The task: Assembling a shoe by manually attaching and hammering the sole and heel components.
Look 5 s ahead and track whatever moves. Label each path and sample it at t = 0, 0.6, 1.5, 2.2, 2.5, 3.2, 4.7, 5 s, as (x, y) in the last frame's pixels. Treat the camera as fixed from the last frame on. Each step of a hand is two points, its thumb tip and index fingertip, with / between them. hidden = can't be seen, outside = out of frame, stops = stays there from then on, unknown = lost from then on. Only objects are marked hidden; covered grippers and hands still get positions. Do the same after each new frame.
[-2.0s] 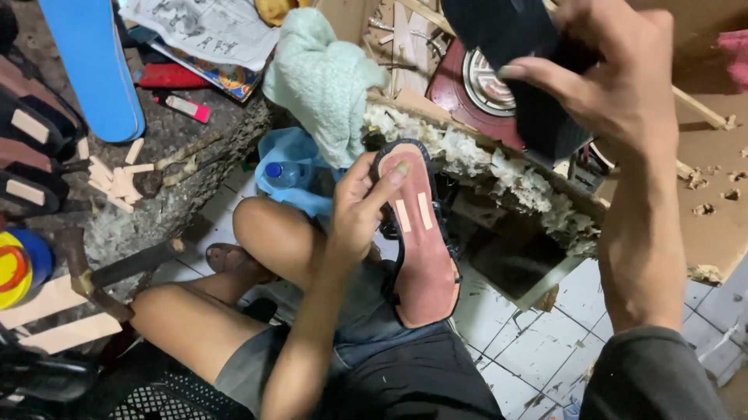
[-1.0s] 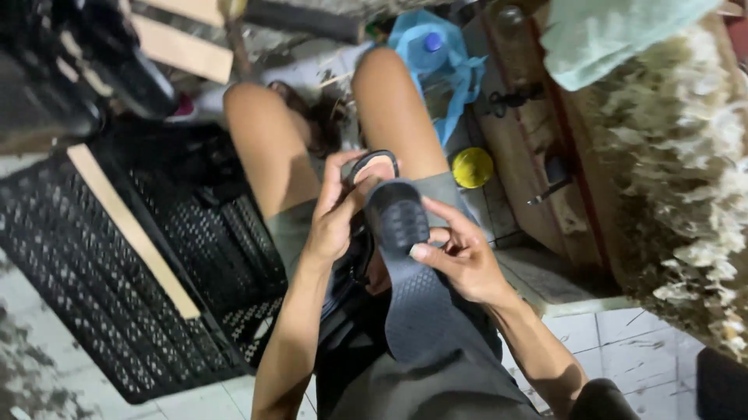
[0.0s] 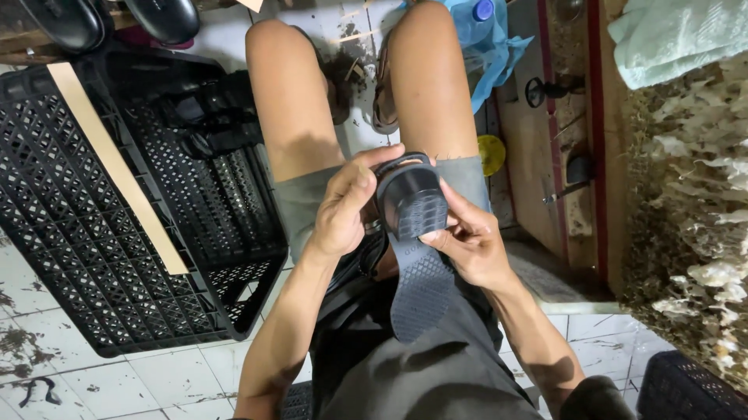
black strappy sandal upper with pink underside: (383, 216) (383, 220) (378, 220) (364, 222) (330, 227) (386, 181) (405, 182) (399, 180)
black rubber sole with block heel: (418, 254) (421, 250) (421, 253) (399, 275) (371, 280) (400, 208) (416, 216) (412, 208)
left hand: (368, 175)/(399, 157) (373, 173)/(405, 153) (404, 229)/(400, 154) (393, 259)/(373, 187) (348, 254)/(328, 203) (363, 279)/(349, 209) (387, 242)/(373, 249) (389, 244)/(372, 254)
right hand: (428, 235)/(441, 179) (427, 233)/(442, 173) (423, 239)/(437, 179) (398, 258)/(401, 211) (372, 269)/(364, 212) (437, 190)/(420, 180) (408, 216)/(416, 207) (425, 188)/(432, 169)

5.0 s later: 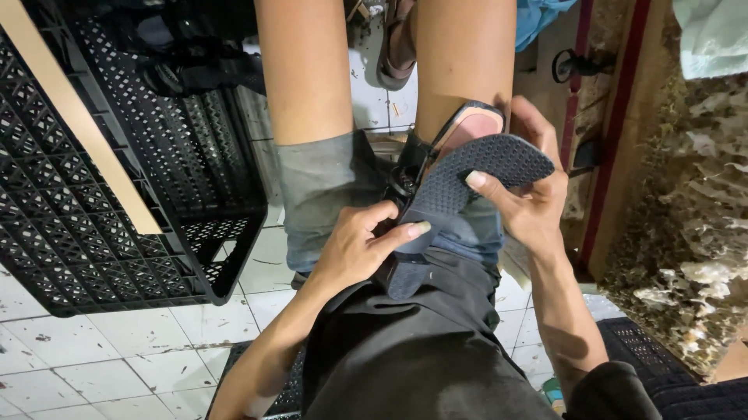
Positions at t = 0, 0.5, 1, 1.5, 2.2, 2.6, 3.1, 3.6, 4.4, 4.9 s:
black strappy sandal upper with pink underside: (438, 157) (440, 171) (447, 179) (448, 182) (438, 202) (436, 214) (445, 223) (443, 247) (405, 270) (383, 234)
black rubber sole with block heel: (450, 192) (445, 206) (447, 214) (448, 221) (434, 246) (436, 247) (441, 250) (440, 268) (403, 290) (383, 239)
left hand: (417, 229)/(394, 237) (420, 229)/(386, 193) (435, 235)/(422, 220) (435, 236)/(409, 233) (414, 239)/(389, 203) (405, 246)/(397, 215) (405, 253)/(395, 227) (426, 254)/(416, 244) (376, 235)/(385, 243) (388, 231)/(381, 198)
right hand: (470, 171)/(483, 150) (469, 190)/(480, 166) (470, 207)/(484, 191) (467, 212)/(485, 199) (483, 227)/(489, 209) (497, 219)/(507, 202) (491, 220)/(514, 200) (486, 221)/(503, 199) (415, 258)/(430, 207) (402, 251)/(396, 221)

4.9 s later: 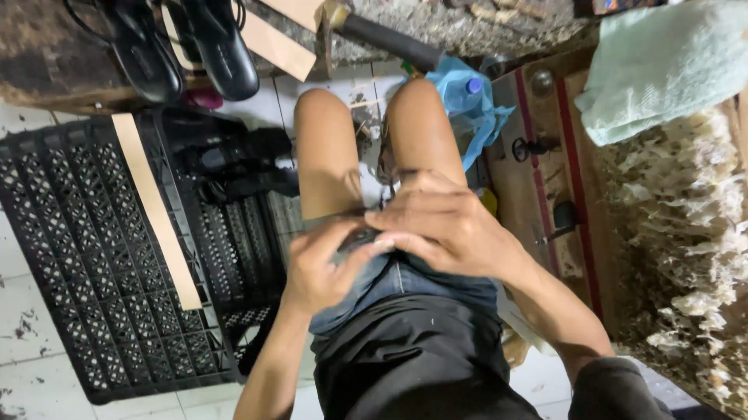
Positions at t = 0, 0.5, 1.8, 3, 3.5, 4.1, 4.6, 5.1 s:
black strappy sandal upper with pink underside: (368, 237) (364, 207) (380, 192) (392, 190) (393, 191) (397, 194) (393, 194) (387, 194)
black rubber sole with block heel: (368, 240) (365, 218) (380, 202) (392, 201) (392, 203) (396, 205) (392, 206) (387, 206)
left hand: (374, 242)/(368, 221) (347, 218)/(341, 205) (371, 203)/(373, 191) (391, 195)/(392, 191) (391, 198)/(398, 194) (393, 207)/(398, 201) (392, 204)/(397, 201) (392, 205)/(395, 209)
right hand: (376, 236)/(371, 219) (363, 222)/(369, 217) (387, 199)/(388, 208) (409, 198)/(413, 199) (422, 215)/(421, 183) (433, 212)/(440, 178) (425, 209)/(422, 180) (419, 208)/(413, 181)

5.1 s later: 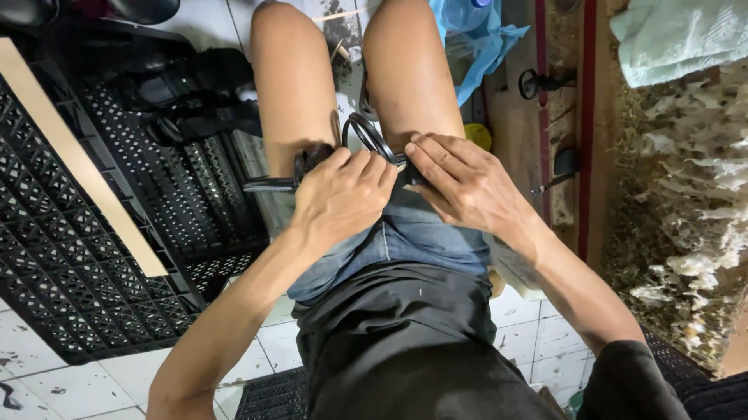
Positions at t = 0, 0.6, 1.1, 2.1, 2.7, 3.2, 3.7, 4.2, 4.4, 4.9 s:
black strappy sandal upper with pink underside: (368, 161) (363, 162) (378, 101) (427, 129) (376, 189) (389, 210) (392, 217) (420, 238) (414, 257) (413, 263)
black rubber sole with block heel: (368, 176) (364, 180) (372, 95) (446, 129) (378, 189) (391, 210) (392, 217) (420, 241) (414, 260) (413, 266)
left hand: (375, 174)/(379, 176) (371, 173)/(378, 172) (378, 216)/(339, 199) (407, 240)/(382, 209) (371, 231)/(356, 245) (382, 241)/(352, 254) (392, 229)/(369, 243) (416, 252)/(381, 233) (420, 251)/(380, 248) (410, 222)/(378, 239)
right hand: (408, 180)/(401, 146) (401, 183)/(396, 149) (421, 189)/(436, 138) (417, 235)/(428, 191) (400, 255)/(413, 216) (406, 216)/(421, 235) (410, 212)/(424, 233) (426, 222)/(458, 188) (437, 219)/(450, 208) (429, 195)/(426, 201)

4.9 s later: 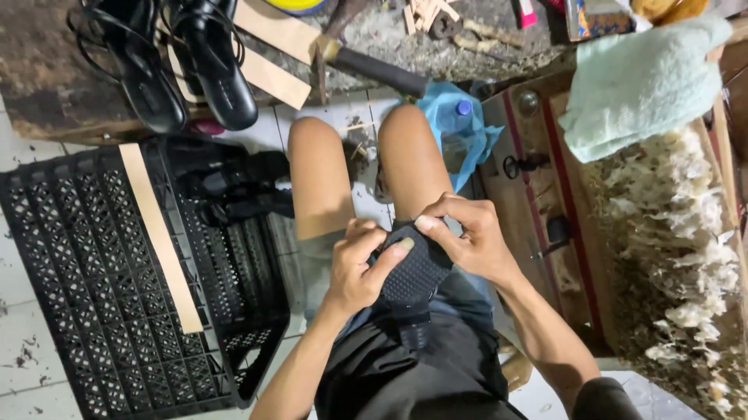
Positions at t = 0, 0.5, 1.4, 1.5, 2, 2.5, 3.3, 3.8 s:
black strappy sandal upper with pink underside: (409, 274) (392, 257) (387, 208) (389, 206) (392, 218) (471, 201) (536, 242) (531, 239)
black rubber sole with block heel: (409, 276) (392, 259) (387, 208) (389, 206) (392, 218) (471, 201) (536, 242) (531, 239)
left hand: (406, 244)/(384, 260) (377, 216)/(373, 239) (376, 172)/(366, 197) (376, 172)/(366, 196) (381, 180)/(367, 202) (485, 169)/(481, 164) (551, 207)/(541, 208) (543, 202)/(532, 206)
right hand: (416, 220)/(416, 227) (381, 199)/(385, 207) outside outside outside (577, 107)/(597, 102) (706, 149)/outside (703, 145)/outside

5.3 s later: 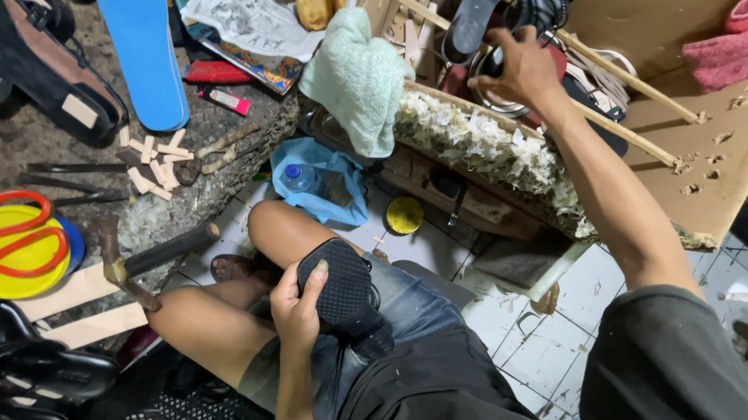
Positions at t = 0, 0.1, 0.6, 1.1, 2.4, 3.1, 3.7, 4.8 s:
black strappy sandal upper with pink underside: (344, 297) (333, 300) (291, 345) (258, 377) (274, 378) (266, 385) outside outside
black rubber sole with block heel: (344, 297) (333, 300) (289, 346) (264, 368) (278, 367) (269, 375) outside outside
hammer with black-wrapped handle: (146, 259) (146, 259) (146, 259) (146, 269) (325, 327) (312, 327) (317, 391) (322, 384)
left hand: (319, 268)/(326, 267) (306, 272)/(311, 269) (258, 324)/(259, 308) (233, 360)/(224, 320) (284, 374)/(233, 324) (267, 381)/(218, 335) outside/(215, 404) outside
right hand: (474, 82)/(493, 35) (477, 58)/(495, 22) (177, 291)/(176, 286) (140, 294)/(101, 285) (286, 369)/(276, 351) (269, 374)/(260, 358) outside outside

